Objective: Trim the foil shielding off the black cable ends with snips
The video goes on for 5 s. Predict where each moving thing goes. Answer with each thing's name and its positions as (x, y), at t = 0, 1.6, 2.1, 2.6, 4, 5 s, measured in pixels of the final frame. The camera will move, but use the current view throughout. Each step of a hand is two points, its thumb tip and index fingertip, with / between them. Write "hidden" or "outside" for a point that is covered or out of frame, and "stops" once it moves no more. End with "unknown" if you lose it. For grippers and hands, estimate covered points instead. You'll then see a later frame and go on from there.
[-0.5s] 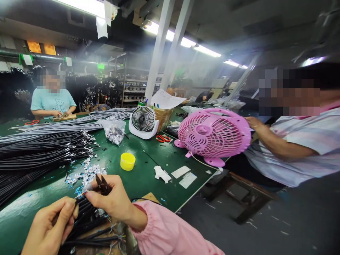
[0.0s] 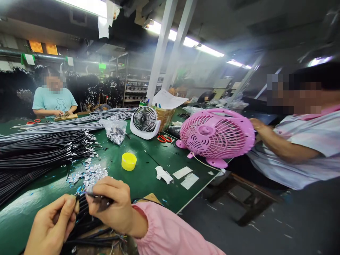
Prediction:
small metal snips: (103, 201) (106, 193) (107, 193) (109, 185) (108, 193) (103, 184)
right hand: (86, 200)/(90, 201) (88, 195)/(83, 190) (85, 198)/(84, 183) (86, 191)/(85, 182) (86, 194)/(81, 182) (91, 186)/(82, 190)

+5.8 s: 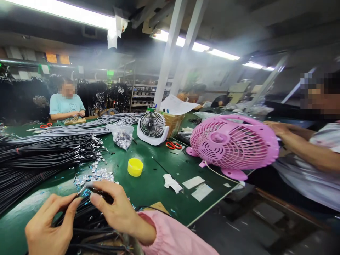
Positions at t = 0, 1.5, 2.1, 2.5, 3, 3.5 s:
small metal snips: (105, 196) (109, 197) (100, 218) (99, 210) (111, 196) (108, 194)
bunch of black cables with foil ends: (84, 214) (88, 217) (86, 227) (87, 216) (88, 215) (91, 215)
left hand: (79, 198)/(80, 200) (87, 201)/(85, 213) (89, 205)/(76, 234) (85, 192)/(73, 216) (88, 201)/(86, 204) (89, 202)/(86, 211)
right hand: (89, 196)/(84, 190) (91, 200)/(92, 208) (88, 206)/(88, 205) (99, 197)/(98, 201) (91, 197)/(96, 204) (92, 196)/(96, 202)

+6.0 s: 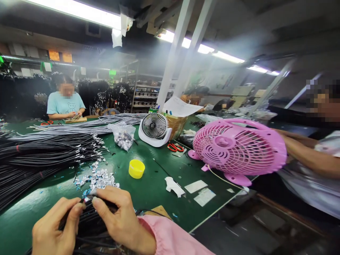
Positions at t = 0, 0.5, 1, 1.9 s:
small metal snips: (109, 204) (108, 200) (111, 204) (132, 175)
bunch of black cables with foil ends: (88, 218) (89, 226) (89, 233) (90, 223)
right hand: (93, 200)/(88, 203) (92, 204)/(93, 204) (89, 214)/(97, 225) (108, 182)/(114, 199)

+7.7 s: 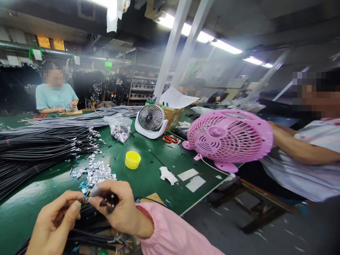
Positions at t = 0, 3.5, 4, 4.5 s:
small metal snips: (110, 202) (108, 211) (107, 206) (108, 212)
bunch of black cables with foil ends: (86, 215) (88, 223) (88, 221) (88, 225)
right hand: (88, 204)/(92, 198) (94, 208)/(96, 212) (94, 210)/(94, 210) (91, 216)/(96, 212)

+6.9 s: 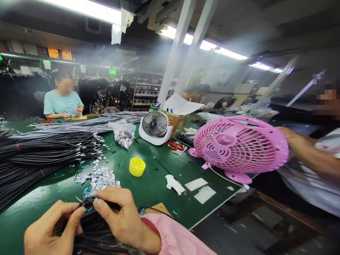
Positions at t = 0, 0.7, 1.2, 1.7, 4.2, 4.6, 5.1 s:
small metal snips: (112, 205) (111, 205) (110, 208) (109, 188) (103, 216) (105, 207) (95, 228)
bunch of black cables with foil ends: (90, 220) (90, 221) (91, 224) (90, 226) (88, 227) (91, 227) (83, 217)
right hand: (94, 203)/(90, 210) (93, 202)/(94, 208) (91, 208)/(98, 214) (89, 197)/(99, 211) (91, 215)/(91, 216) (95, 207)/(95, 216) (91, 217)/(97, 224)

